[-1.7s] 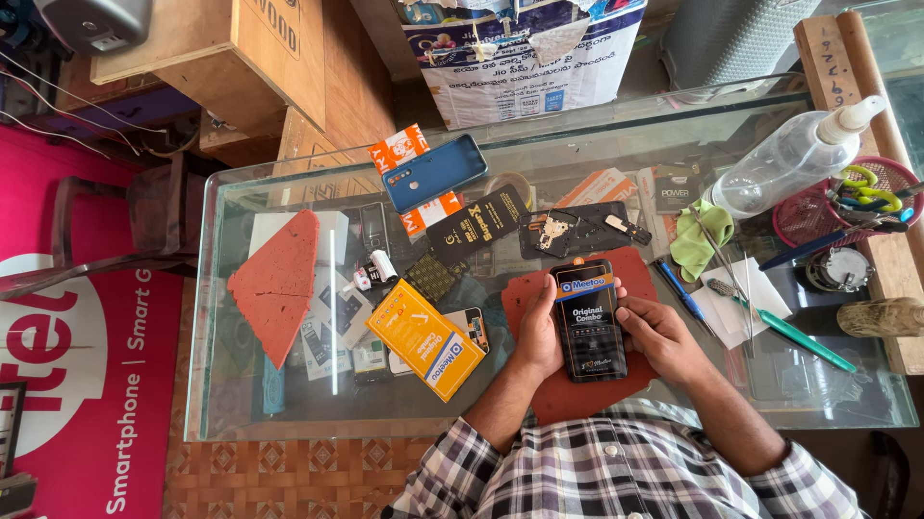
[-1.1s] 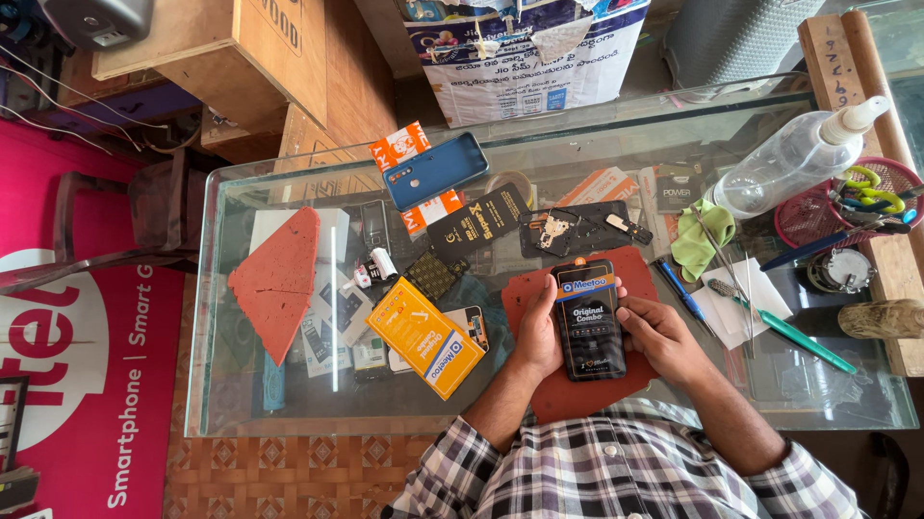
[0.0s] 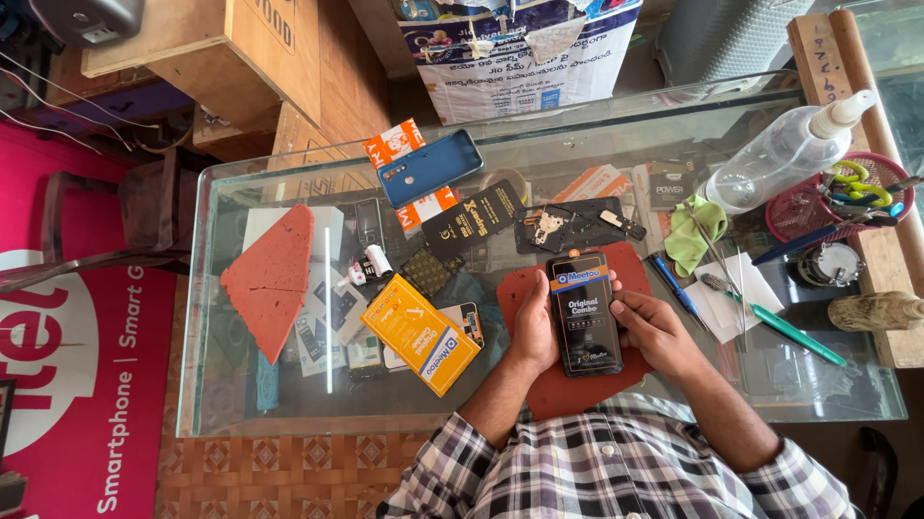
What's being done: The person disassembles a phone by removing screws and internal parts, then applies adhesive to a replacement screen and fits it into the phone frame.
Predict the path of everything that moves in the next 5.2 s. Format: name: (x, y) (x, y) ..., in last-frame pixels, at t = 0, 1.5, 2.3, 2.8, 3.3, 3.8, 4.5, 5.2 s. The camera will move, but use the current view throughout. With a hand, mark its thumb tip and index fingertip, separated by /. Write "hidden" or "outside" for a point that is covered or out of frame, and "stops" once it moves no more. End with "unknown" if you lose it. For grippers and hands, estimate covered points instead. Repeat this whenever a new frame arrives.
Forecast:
black smartphone with printed screen film: (585, 314) (584, 315) (586, 316) (584, 316) (584, 317) (596, 307) (578, 329) (582, 334)
left hand: (534, 267)/(597, 263) (538, 268)/(596, 266) (540, 269)/(598, 268) (538, 269)/(598, 268) (537, 271)/(595, 267) (579, 294)/(575, 260) (576, 343)/(610, 299) (582, 347)/(616, 309)
right hand: (618, 304)/(595, 300) (619, 305)/(593, 300) (620, 306)/(594, 302) (619, 307)/(594, 303) (619, 308)/(595, 307) (617, 313)/(608, 299) (606, 315)/(623, 277) (615, 319)/(621, 289)

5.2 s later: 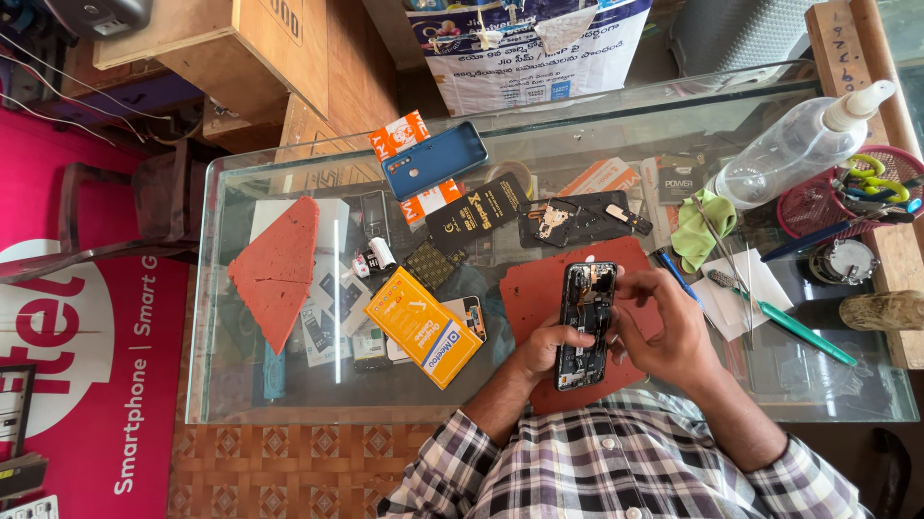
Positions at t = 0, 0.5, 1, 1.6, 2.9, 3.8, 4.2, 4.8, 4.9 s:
black smartphone with printed screen film: (585, 326) (584, 325) (581, 319) (578, 325) (581, 319) (592, 315) (582, 298) stops
straight metal tweezers: (751, 296) (751, 296) (751, 296) (751, 296) (710, 272) (744, 286) stops
left hand: (584, 339)/(619, 301) (591, 338)/(614, 299) (545, 280)/(612, 280) (554, 290)/(599, 273) (571, 287)/(577, 274) (540, 269)/(593, 251) (532, 244)/(605, 252) (526, 248)/(600, 260) (528, 247)/(599, 255)
right hand: (618, 311)/(625, 281) (612, 322)/(602, 295) (608, 315)/(598, 290) (605, 331)/(587, 302) (717, 276)/(722, 257) (617, 326)/(619, 306) (605, 306)/(601, 290) (621, 276)/(630, 256) (610, 265)/(611, 229)

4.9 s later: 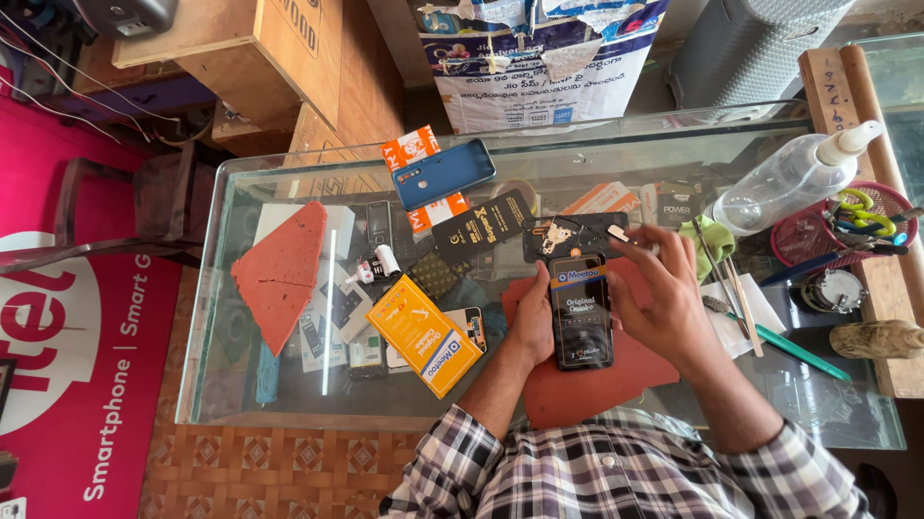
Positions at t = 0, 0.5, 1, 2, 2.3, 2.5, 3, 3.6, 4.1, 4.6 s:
left hand: (534, 260)/(602, 270) (541, 262)/(592, 269) (535, 262)/(587, 270) (529, 256)/(594, 259) (526, 257)/(598, 267) (527, 257)/(596, 255) (527, 258)/(593, 261) (529, 258)/(599, 265) (530, 259)/(595, 263) (522, 262)/(575, 261)
right hand: (615, 279)/(617, 244) (583, 261)/(583, 251) (585, 286)/(580, 275) (611, 402)/(603, 387) (629, 400)/(619, 381) (608, 372)/(604, 318) (590, 350)/(610, 287) (568, 343)/(591, 280) (566, 326)/(584, 265) (562, 319)/(562, 263)

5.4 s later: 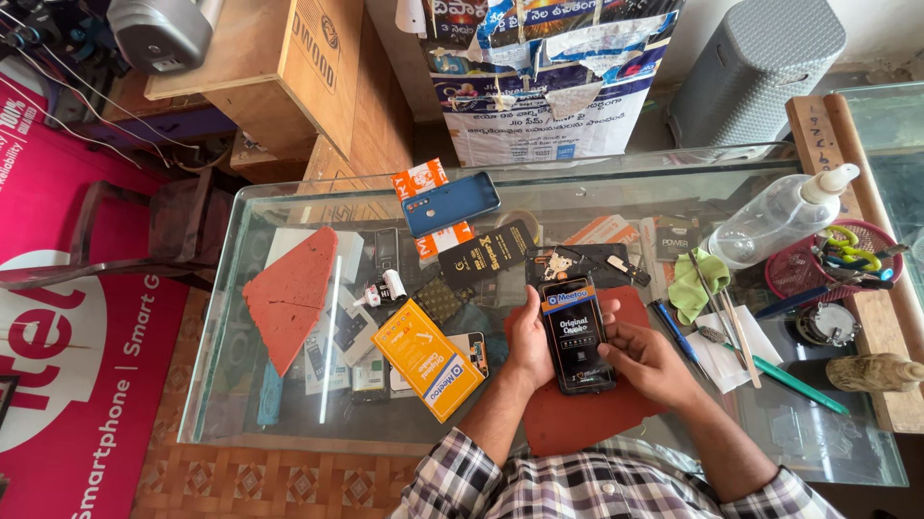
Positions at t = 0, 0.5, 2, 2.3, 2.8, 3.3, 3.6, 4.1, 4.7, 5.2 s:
black smartphone with printed screen film: (576, 336) (588, 320) stops
left hand: (526, 282)/(594, 284) (545, 288)/(597, 287) (548, 289)/(597, 290) (550, 289)/(599, 290) (551, 289)/(598, 291) (556, 292)/(597, 293) (566, 294)/(597, 294) (553, 293)/(594, 294) stops
right hand: (602, 351)/(590, 345) (610, 335)/(598, 327) (611, 337)/(601, 329) (612, 337)/(602, 331) (612, 337)/(602, 331) (612, 337)/(601, 330) (622, 332)/(606, 329) (624, 333)/(606, 323) (623, 331)/(606, 330) (618, 333)/(605, 331)

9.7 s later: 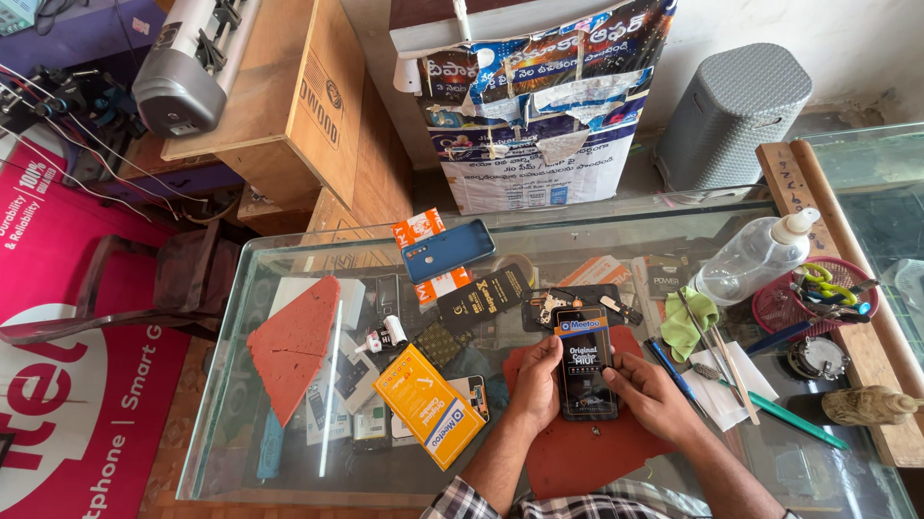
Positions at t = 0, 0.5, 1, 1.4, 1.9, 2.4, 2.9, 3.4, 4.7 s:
left hand: (555, 335)/(583, 338) (558, 334)/(586, 341) (548, 335)/(578, 340) (557, 336)/(582, 345) (527, 333)/(574, 345) (535, 334)/(574, 337) (535, 335)/(574, 339) (561, 343)/(581, 341) (546, 336)/(578, 336)

